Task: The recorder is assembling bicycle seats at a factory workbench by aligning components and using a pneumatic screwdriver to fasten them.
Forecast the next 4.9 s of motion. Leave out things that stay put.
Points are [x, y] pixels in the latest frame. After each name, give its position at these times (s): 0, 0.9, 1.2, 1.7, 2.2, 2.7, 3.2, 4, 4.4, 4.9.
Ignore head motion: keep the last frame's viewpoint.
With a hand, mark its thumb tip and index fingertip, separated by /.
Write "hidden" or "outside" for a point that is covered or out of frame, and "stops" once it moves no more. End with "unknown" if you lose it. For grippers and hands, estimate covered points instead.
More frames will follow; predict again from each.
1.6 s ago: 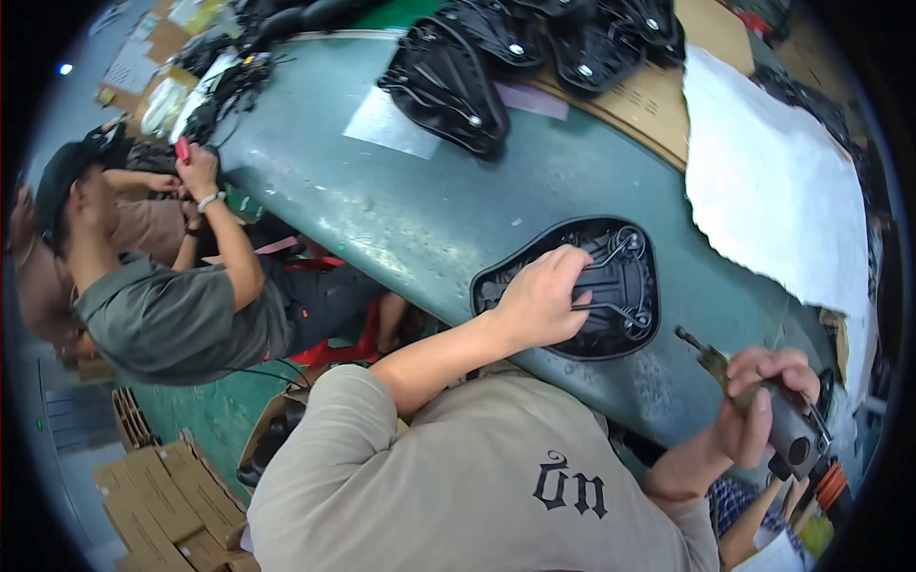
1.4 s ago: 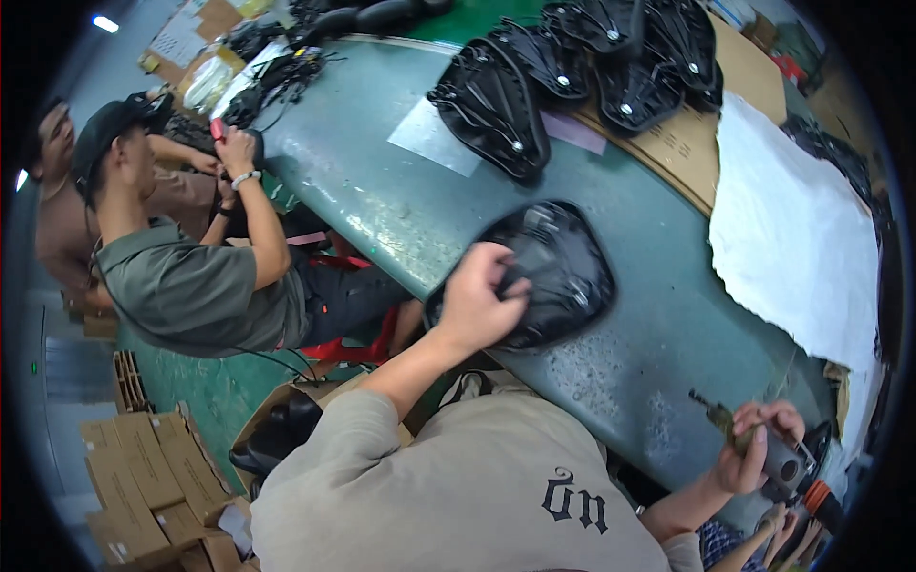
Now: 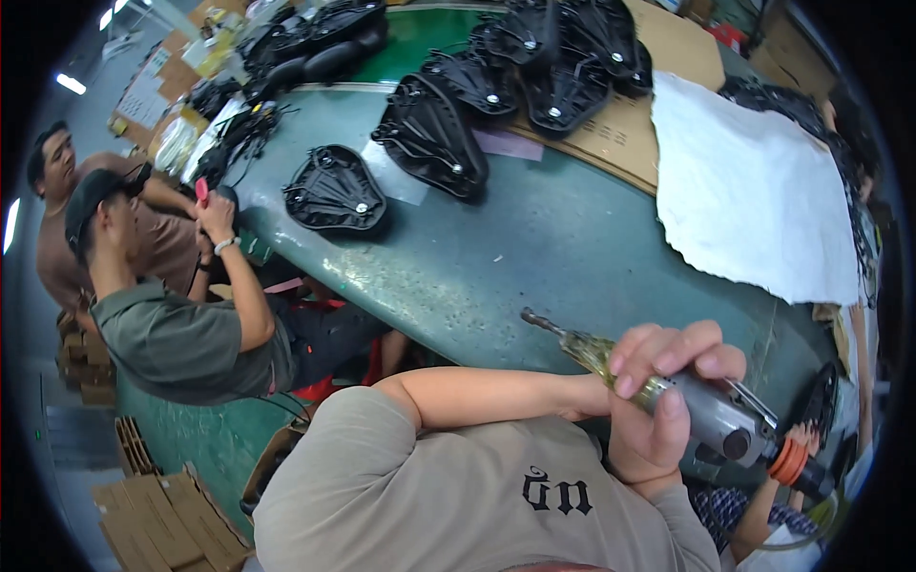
pneumatic screwdriver: [708, 412] outside outside outside outside [766, 517] [768, 319] [760, 285] [792, 419] [756, 347]
black bicycle seat: hidden hidden outside outside outside [639, 375] [642, 368] [641, 374] [629, 316] [626, 311]
left hand: [639, 402]/[644, 396] [604, 436]/[603, 437] [622, 507]/[624, 505] outside outside [553, 424]/[583, 427] [598, 329]/[599, 310] [615, 332]/[604, 322] [573, 301]/[569, 258] [611, 296]/[629, 290]
right hand: [667, 398]/[710, 358] [658, 571]/outside outside outside outside [751, 483]/[796, 455] [725, 293]/[739, 280] [723, 275]/[728, 261] [782, 409]/[809, 368] [713, 317]/[735, 303]

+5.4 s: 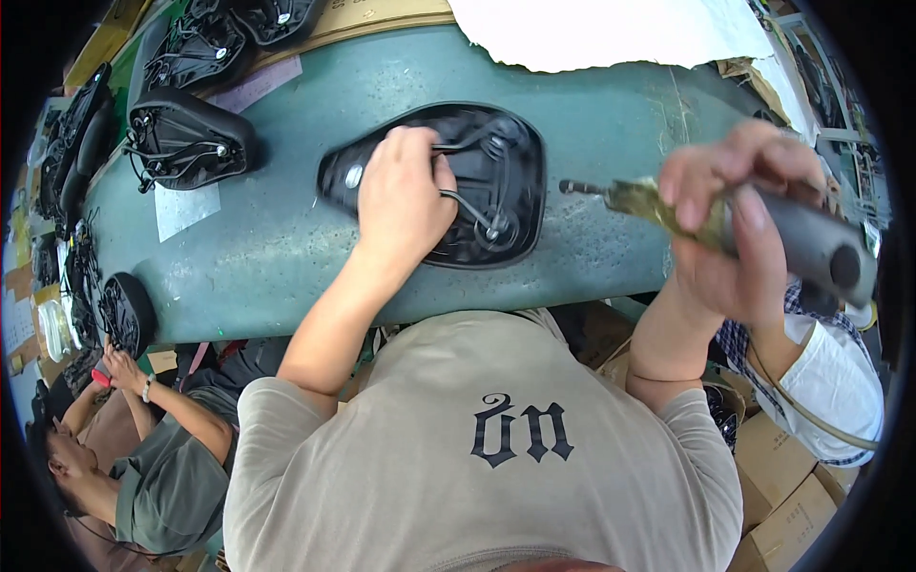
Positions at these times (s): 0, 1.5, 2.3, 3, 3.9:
pneumatic screwdriver: [766, 236] [753, 239] [740, 500] [687, 429] [725, 341]
black bicycle seat: [444, 186] [280, 220] [125, 323] stops
black bicycle seat: hidden hidden hidden [698, 405] [598, 248]
left hand: [440, 168]/[429, 146] [254, 252]/[232, 257] [440, 151]/[445, 123] [546, 233]/[561, 229] [534, 206]/[532, 195]
right hand: [738, 217]/[764, 145] [713, 219]/[732, 169] [747, 465]/[769, 466] [703, 417]/[700, 413] [657, 352]/[683, 326]

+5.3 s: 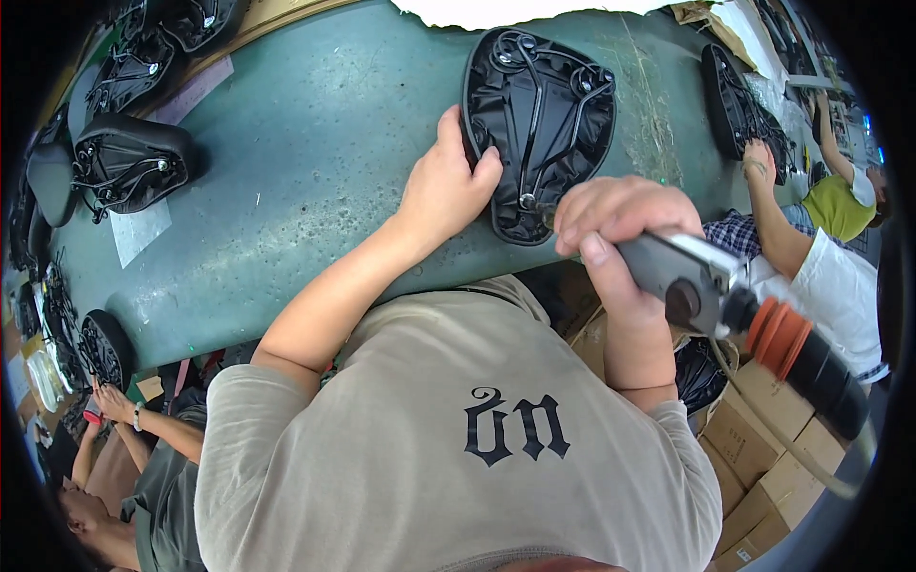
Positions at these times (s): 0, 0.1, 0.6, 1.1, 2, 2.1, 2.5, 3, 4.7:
pneumatic screwdriver: [680, 279] [681, 272] [740, 320] [667, 326] [676, 223] [663, 202] [734, 220] [675, 132] [586, 118]
black bicycle seat: [538, 129] [543, 134] [454, 178] [447, 181] [427, 222] [417, 217] [386, 226] [118, 301] hidden
black bicycle seat: [741, 112] [741, 112] [741, 112] [741, 112] [741, 112] [741, 112] [741, 112] [626, 70] [528, 181]
left hand: [486, 152]/[447, 109] [480, 144]/[463, 106] [483, 184]/[454, 138] [490, 180]/[451, 148] [435, 206]/[430, 184] [440, 207]/[429, 187] [410, 211]/[383, 205] [121, 293]/[110, 311] [486, 221]/[460, 147]
right hand: [578, 236]/[608, 221] [584, 242]/[623, 204] [678, 310]/[722, 253] [564, 278]/[598, 266] [595, 200]/[627, 146] [586, 191]/[609, 156] [728, 222]/[741, 148] [648, 108]/[657, 92] [464, 142]/[480, 110]

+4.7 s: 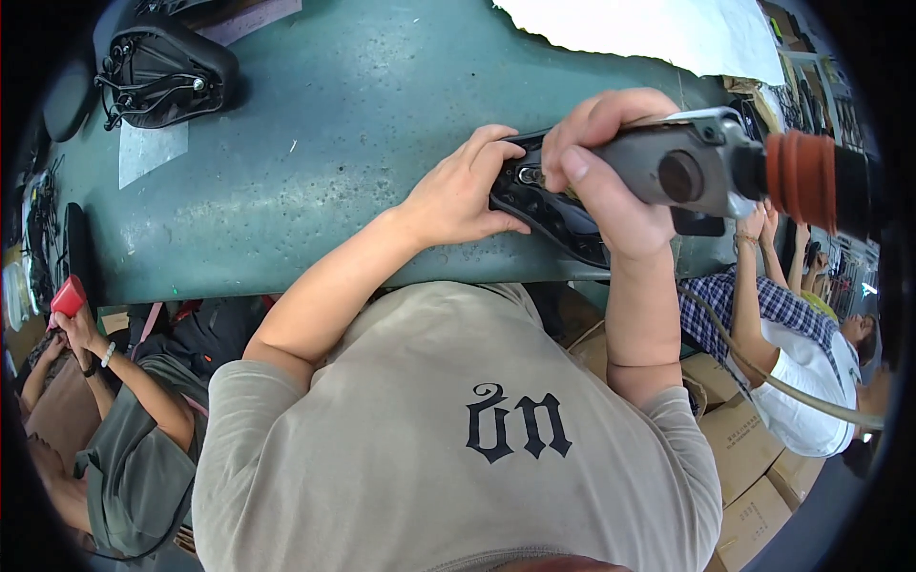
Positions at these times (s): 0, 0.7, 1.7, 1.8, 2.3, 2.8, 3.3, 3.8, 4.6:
pneumatic screwdriver: [680, 169] [765, 338] [769, 310] [762, 283] [713, 193] [764, 264] [736, 421] [637, 462] [657, 495]
black bicycle seat: [565, 200] [506, 159] [456, 191] [459, 192] [452, 190] [156, 214] [122, 177] stops
black bicycle seat: hidden hidden hidden hidden hidden hidden hidden [673, 421] [681, 444]
left hand: [522, 228]/[519, 151] [490, 187]/[502, 110] [451, 162]/[461, 151] [448, 160]/[462, 148] [428, 166]/[458, 151] [142, 237]/[133, 238] [412, 108]/[412, 65] [567, 219]/[583, 224] [571, 279]/[583, 281]
right hand: [565, 151]/[594, 129] [726, 310]/[767, 278] [746, 300]/[783, 246] [723, 254]/[756, 195] [643, 175]/[660, 128] [741, 249]/[762, 208] [730, 380]/[755, 386] [648, 449]/[649, 449] [659, 479]/[667, 474]

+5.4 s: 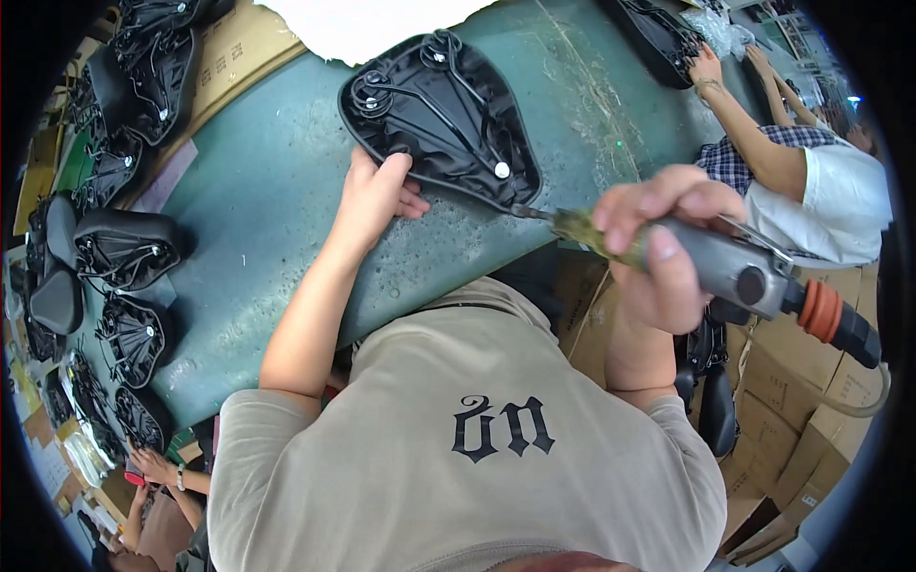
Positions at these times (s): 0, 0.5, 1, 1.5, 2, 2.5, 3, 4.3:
pneumatic screwdriver: [716, 266] [646, 171] [635, 174] [609, 190] [696, 235] [683, 224] [629, 235] [560, 87]
black bicycle seat: [437, 122] [434, 127] [441, 123] [487, 114] [477, 178] [433, 181] [428, 184] [389, 211]
left hand: [402, 160]/[391, 155] [404, 162]/[390, 161] [404, 155]/[379, 148] [431, 125]/[409, 98] [407, 157]/[413, 120] [429, 194]/[425, 153] [423, 190]/[424, 154] [362, 202]/[386, 168]
right hand: [656, 235]/[698, 200] [561, 153]/[602, 115] [556, 167]/[580, 154] [527, 189]/[547, 141] [658, 242]/[673, 139] [624, 232]/[648, 161] [542, 216]/[567, 195] [491, 109]/[489, 68]

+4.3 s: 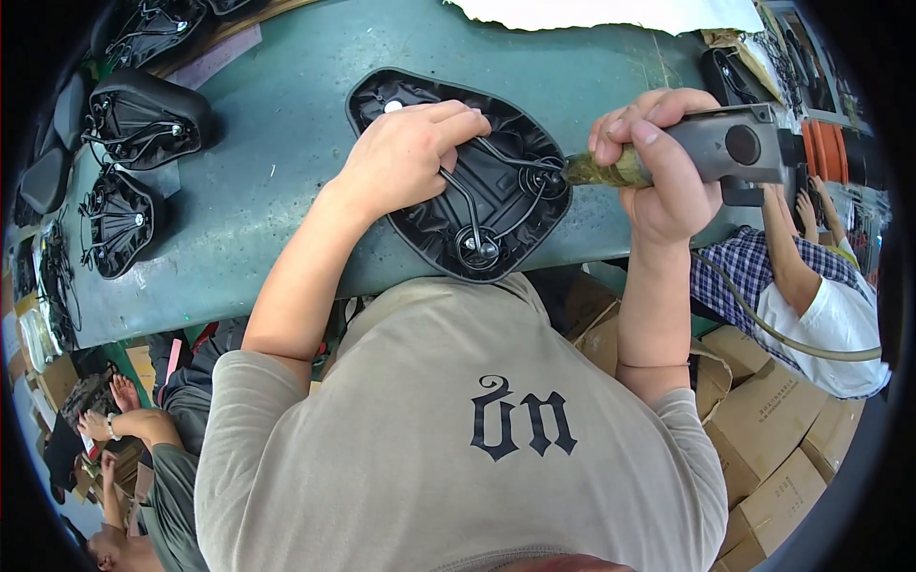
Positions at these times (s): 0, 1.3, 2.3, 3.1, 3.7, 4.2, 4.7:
pneumatic screwdriver: [708, 149] [747, 252] [708, 530] [735, 396] [757, 146] [753, 163] [713, 78]
black bicycle seat: [461, 174] [74, 192] [71, 204] stops
black bicycle seat: [733, 79] [733, 79] [733, 79] [607, 112] [538, 200] [561, 189] [565, 180]
left hand: [434, 154]/[477, 130] [83, 171]/[53, 224] outside/[592, 549] [624, 122]/[620, 131] [549, 180]/[530, 168] [551, 176]/[529, 169] [547, 180]/[521, 177]
right hand: [639, 131]/[655, 96] [718, 224]/[732, 199] [723, 503]/[742, 515] [740, 390]/[769, 367] [727, 122]/[736, 91] [720, 128]/[738, 94] [644, 48]/[660, 26]

